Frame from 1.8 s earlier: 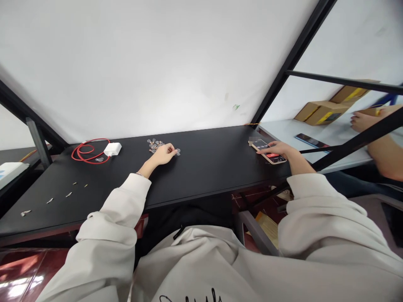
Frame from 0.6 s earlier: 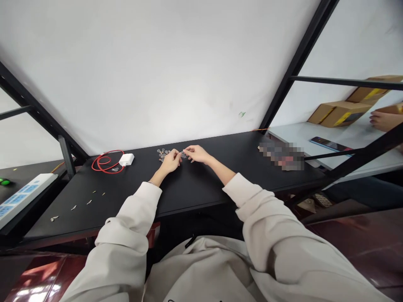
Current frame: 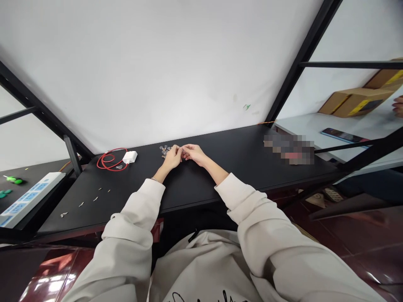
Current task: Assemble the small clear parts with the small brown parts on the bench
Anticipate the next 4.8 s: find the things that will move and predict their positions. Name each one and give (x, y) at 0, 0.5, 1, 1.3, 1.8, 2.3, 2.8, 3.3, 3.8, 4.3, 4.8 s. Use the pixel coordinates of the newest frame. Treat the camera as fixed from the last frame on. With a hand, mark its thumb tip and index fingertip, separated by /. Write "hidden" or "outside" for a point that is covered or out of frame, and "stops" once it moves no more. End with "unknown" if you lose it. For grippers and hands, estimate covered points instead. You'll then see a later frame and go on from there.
left hand: (182, 148)/(181, 152) (182, 147)/(181, 153) (182, 147)/(179, 153) (182, 147)/(180, 153) (181, 148)/(179, 154) (179, 148)/(179, 156) (181, 148)/(179, 155) (182, 152)/(180, 152) (175, 154)/(175, 153) (175, 154)/(176, 154) (181, 152)/(181, 152)

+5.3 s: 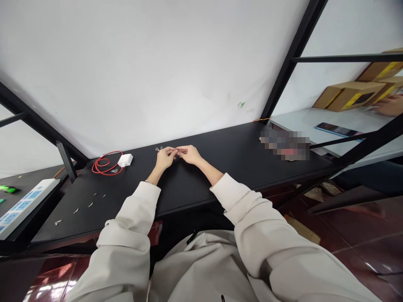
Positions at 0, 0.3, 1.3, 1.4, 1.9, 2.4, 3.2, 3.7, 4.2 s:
left hand: (177, 150)/(177, 152) (176, 150)/(174, 150) (178, 152)/(177, 150) (178, 152)/(177, 149) (173, 160)/(170, 156) (176, 161)/(174, 156) (175, 160)/(176, 156) (174, 153)/(174, 153) (174, 158)/(176, 156)
right hand: (177, 153)/(174, 150) (179, 155)/(173, 150) (177, 149)/(177, 149) (177, 150)/(177, 150) (214, 142)/(210, 142) (211, 144)/(208, 142) (179, 158)/(175, 151) (180, 148)/(179, 152) (179, 156)/(181, 157)

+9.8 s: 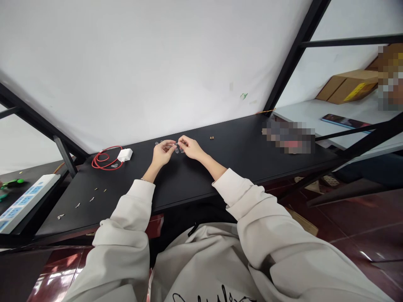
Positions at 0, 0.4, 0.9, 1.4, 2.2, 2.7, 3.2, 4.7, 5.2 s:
small brown part: hidden hidden (190, 134) (188, 137) (215, 135) stops
right hand: (178, 143)/(180, 146) (178, 142)/(180, 148) (187, 133)/(189, 139) (189, 136)/(186, 138) (219, 138)/(215, 136) (218, 135)/(214, 133) (178, 150)/(178, 147) stops

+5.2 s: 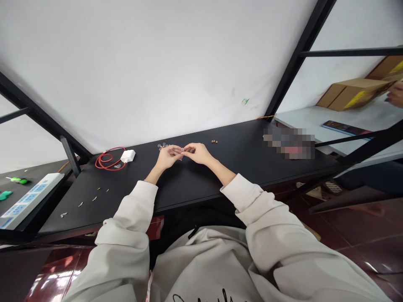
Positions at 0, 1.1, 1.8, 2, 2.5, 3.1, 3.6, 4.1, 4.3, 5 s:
small brown part: hidden hidden hidden hidden (192, 140) (220, 137) (218, 139) (216, 140) stops
left hand: (185, 154)/(181, 151) (184, 152)/(180, 152) (183, 150)/(175, 160) (183, 150)/(176, 159) (182, 154)/(180, 151) (181, 157)/(183, 154) stops
right hand: (182, 153)/(182, 151) (180, 157)/(184, 156) (180, 157)/(184, 159) (181, 155)/(185, 160) (191, 141)/(191, 142) (221, 140)/(219, 138) unknown

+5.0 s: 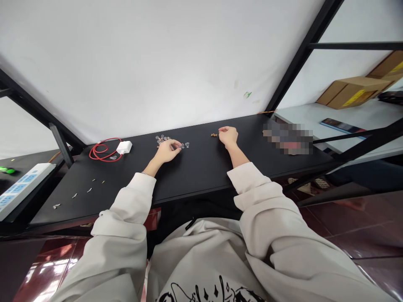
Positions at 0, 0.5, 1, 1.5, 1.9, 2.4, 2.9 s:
left hand: (180, 149)/(181, 147) (178, 150)/(179, 146) (179, 151)/(179, 148) (173, 146)/(174, 143) (166, 153)/(171, 150) (168, 147)/(170, 147) (182, 145)/(178, 142)
right hand: (221, 134)/(218, 130) (224, 133)/(223, 128) (224, 133)/(222, 128) (224, 132)/(223, 128) (223, 132)/(222, 128) (222, 130)/(221, 127) (181, 144)/(185, 147)

